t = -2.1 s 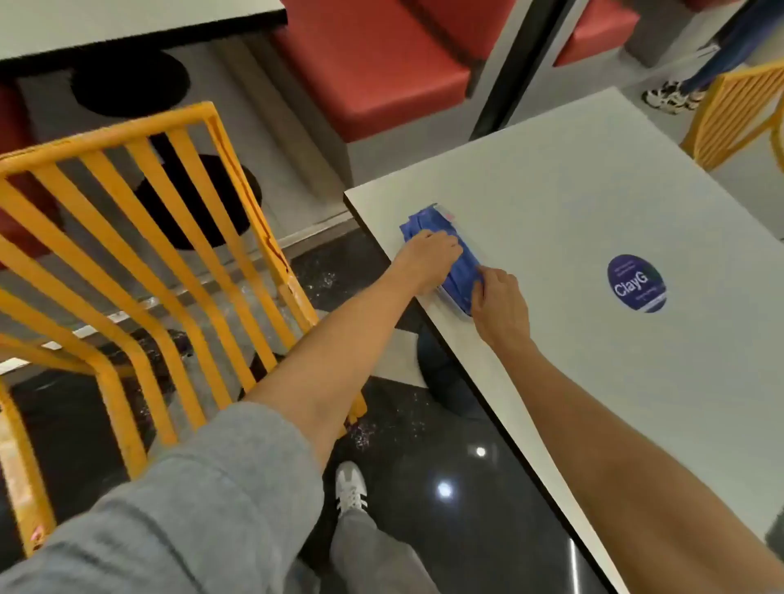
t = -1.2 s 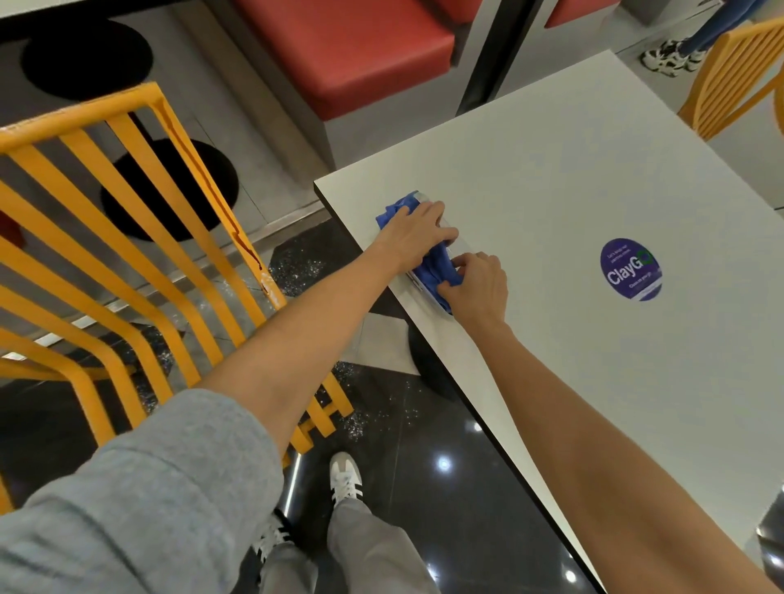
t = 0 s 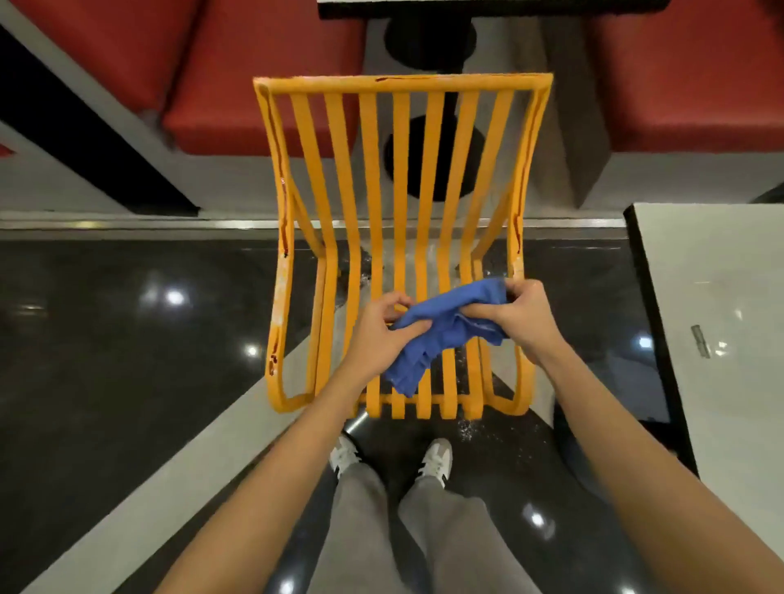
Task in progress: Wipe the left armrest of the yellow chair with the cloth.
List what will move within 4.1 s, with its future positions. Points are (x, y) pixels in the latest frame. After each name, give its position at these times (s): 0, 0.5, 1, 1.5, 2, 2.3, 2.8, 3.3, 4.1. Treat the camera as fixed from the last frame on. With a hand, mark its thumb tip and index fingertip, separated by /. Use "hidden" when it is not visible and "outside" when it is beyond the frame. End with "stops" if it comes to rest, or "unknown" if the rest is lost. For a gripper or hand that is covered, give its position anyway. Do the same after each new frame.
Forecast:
blue cloth: (443, 326) (270, 384) (270, 381) (274, 349) (274, 338) (271, 339) (273, 324) (273, 339) (273, 332)
left hand: (428, 321)/(420, 314) (247, 378)/(264, 371) (275, 398)/(267, 371) (274, 392)/(265, 376) (275, 394)/(265, 377) (273, 393)/(266, 377) (276, 393)/(264, 376) (273, 393)/(266, 378) (272, 365)/(259, 352)
right hand: (465, 309)/(477, 306) (256, 410)/(267, 370) (280, 387)/(266, 374) (287, 360)/(268, 339) (282, 356)/(269, 330) (276, 355)/(266, 330) (280, 338)/(271, 312) (276, 354)/(269, 329) (279, 342)/(270, 319)

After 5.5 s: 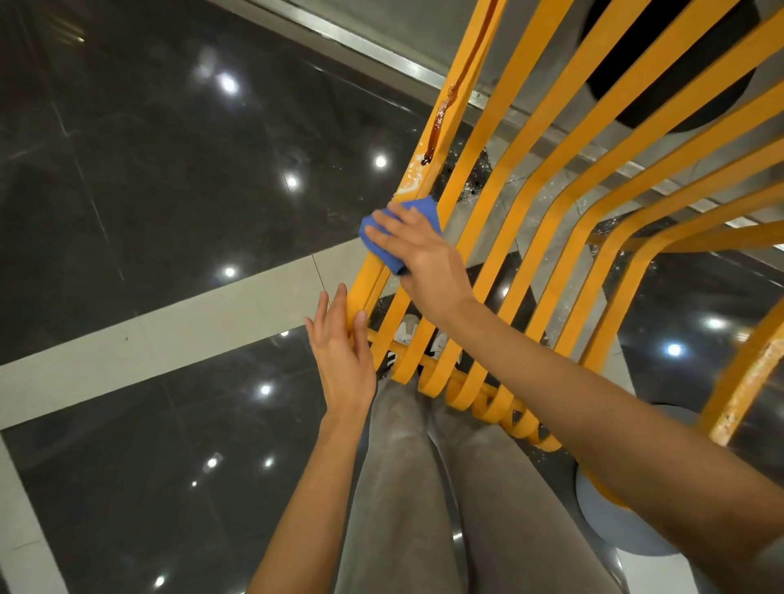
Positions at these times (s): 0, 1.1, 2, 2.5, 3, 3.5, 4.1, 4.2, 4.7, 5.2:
blue cloth: (397, 233) (408, 210) (391, 236) (397, 219) (391, 250) (410, 231) (444, 133) (433, 131) (437, 138) (418, 200)
left hand: (359, 309)/(344, 288) (358, 321)/(338, 291) (360, 320)/(342, 290) (362, 309)/(345, 275) (360, 317)/(350, 256) (360, 315)/(351, 251) (387, 255)/(370, 196) (399, 226)/(381, 176) (402, 226)/(380, 193) (398, 237)/(375, 201)
right hand: (406, 274)/(378, 232) (421, 241)/(397, 206) (403, 254)/(381, 220) (402, 241)/(379, 198) (406, 273)/(382, 232) (427, 257)/(401, 215) (448, 157)/(437, 111) (436, 157)/(426, 113) (444, 162)/(433, 118) (427, 222)/(409, 181)

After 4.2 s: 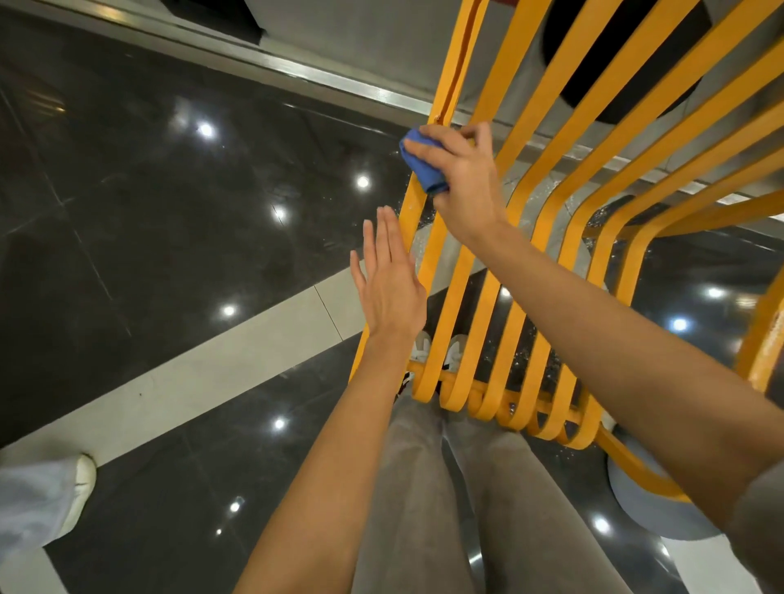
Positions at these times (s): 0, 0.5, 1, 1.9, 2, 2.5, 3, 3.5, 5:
blue cloth: (425, 159) (430, 165) (419, 225) (404, 275) (412, 277) (426, 246) (420, 229) (439, 164) (469, 72)
left hand: (405, 252)/(382, 208) (407, 251)/(381, 223) (405, 262)/(378, 231) (387, 298)/(356, 268) (388, 296)/(352, 269) (390, 292)/(353, 269) (392, 291)/(359, 267) (392, 291)/(362, 268) (415, 227)/(388, 191)
right hand: (431, 182)/(416, 144) (439, 186)/(424, 147) (430, 244)/(408, 208) (415, 297)/(388, 264) (422, 297)/(393, 270) (436, 265)/(411, 228) (426, 246)/(402, 214) (441, 184)/(427, 149) (465, 77)/(457, 40)

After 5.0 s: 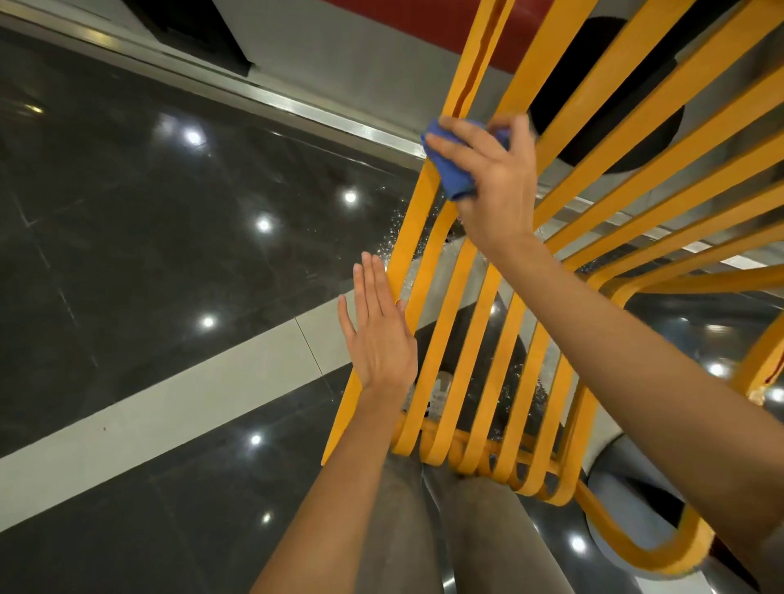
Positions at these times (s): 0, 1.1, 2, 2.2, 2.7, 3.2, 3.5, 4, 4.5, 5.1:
blue cloth: (453, 159) (448, 233) (436, 238) (426, 156) (422, 206) (399, 269) (411, 252) (421, 226) (422, 221) (421, 198)
left hand: (396, 299)/(370, 262) (396, 302)/(372, 264) (396, 301)/(372, 266) (398, 300)/(374, 263) (396, 302)/(370, 266) (373, 370)/(344, 333) stops
right hand: (449, 163)/(441, 130) (442, 227)/(452, 204) (433, 241)/(442, 209) (423, 182)/(428, 132) (423, 225)/(414, 189) (418, 291)/(388, 251) (428, 265)/(396, 237) (435, 239)/(399, 218) (438, 226)/(400, 212) (432, 213)/(402, 187)

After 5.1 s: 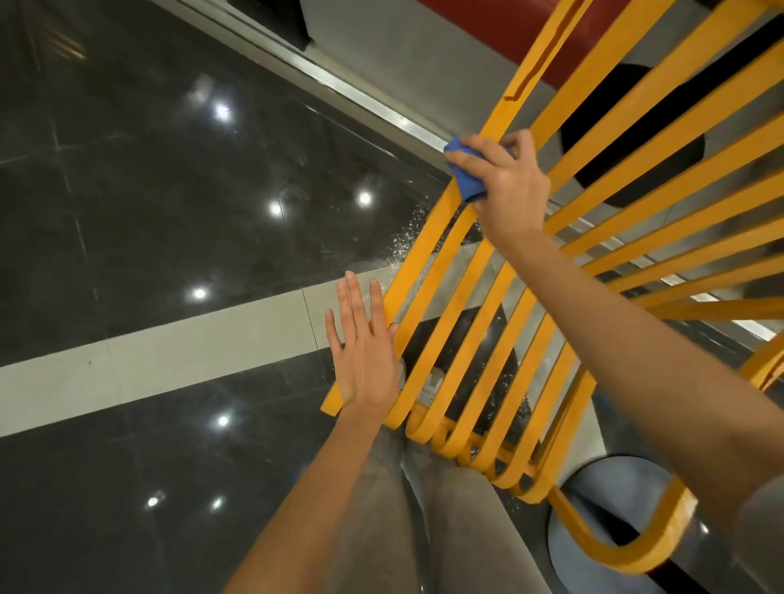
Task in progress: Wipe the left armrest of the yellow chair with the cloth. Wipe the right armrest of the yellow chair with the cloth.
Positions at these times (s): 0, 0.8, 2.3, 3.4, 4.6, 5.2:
blue cloth: (469, 168) (397, 326) (540, 391) (521, 131) (481, 179) (486, 174)
left hand: (390, 323)/(365, 283) (367, 358)/(347, 330) (544, 334)/(502, 336) (559, 148)/(508, 104) (491, 197)/(463, 155) (489, 196)/(471, 144)
right hand: (476, 185)/(455, 153) (400, 340)/(380, 308) (572, 349)/(531, 371) (750, 4)/outside (755, 11)/outside (756, 14)/outside

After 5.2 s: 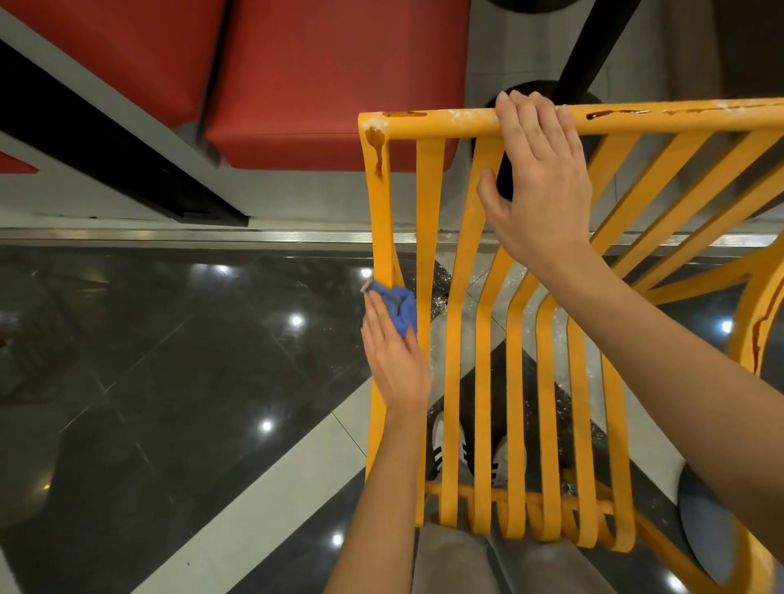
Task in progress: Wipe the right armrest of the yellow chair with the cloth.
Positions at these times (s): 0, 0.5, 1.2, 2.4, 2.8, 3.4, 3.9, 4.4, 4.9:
blue cloth: (396, 307) (402, 238) (394, 382) (389, 383) (388, 409) (401, 195) (391, 173) (329, 157) (360, 114)
left hand: (408, 321)/(371, 293) (406, 237)/(362, 204) (406, 388)/(369, 358) (410, 391)/(367, 366) (404, 407)/(364, 383) (388, 169)/(351, 147) (378, 148)/(354, 127) (299, 135)/(298, 125) (377, 116)/(332, 88)
right hand: (497, 156)/(516, 88) (502, 156)/(518, 87) (503, 157)/(514, 87) (518, 169)/(516, 101) (517, 173)/(519, 91) (512, 173)/(516, 89) (507, 171)/(513, 88) stops

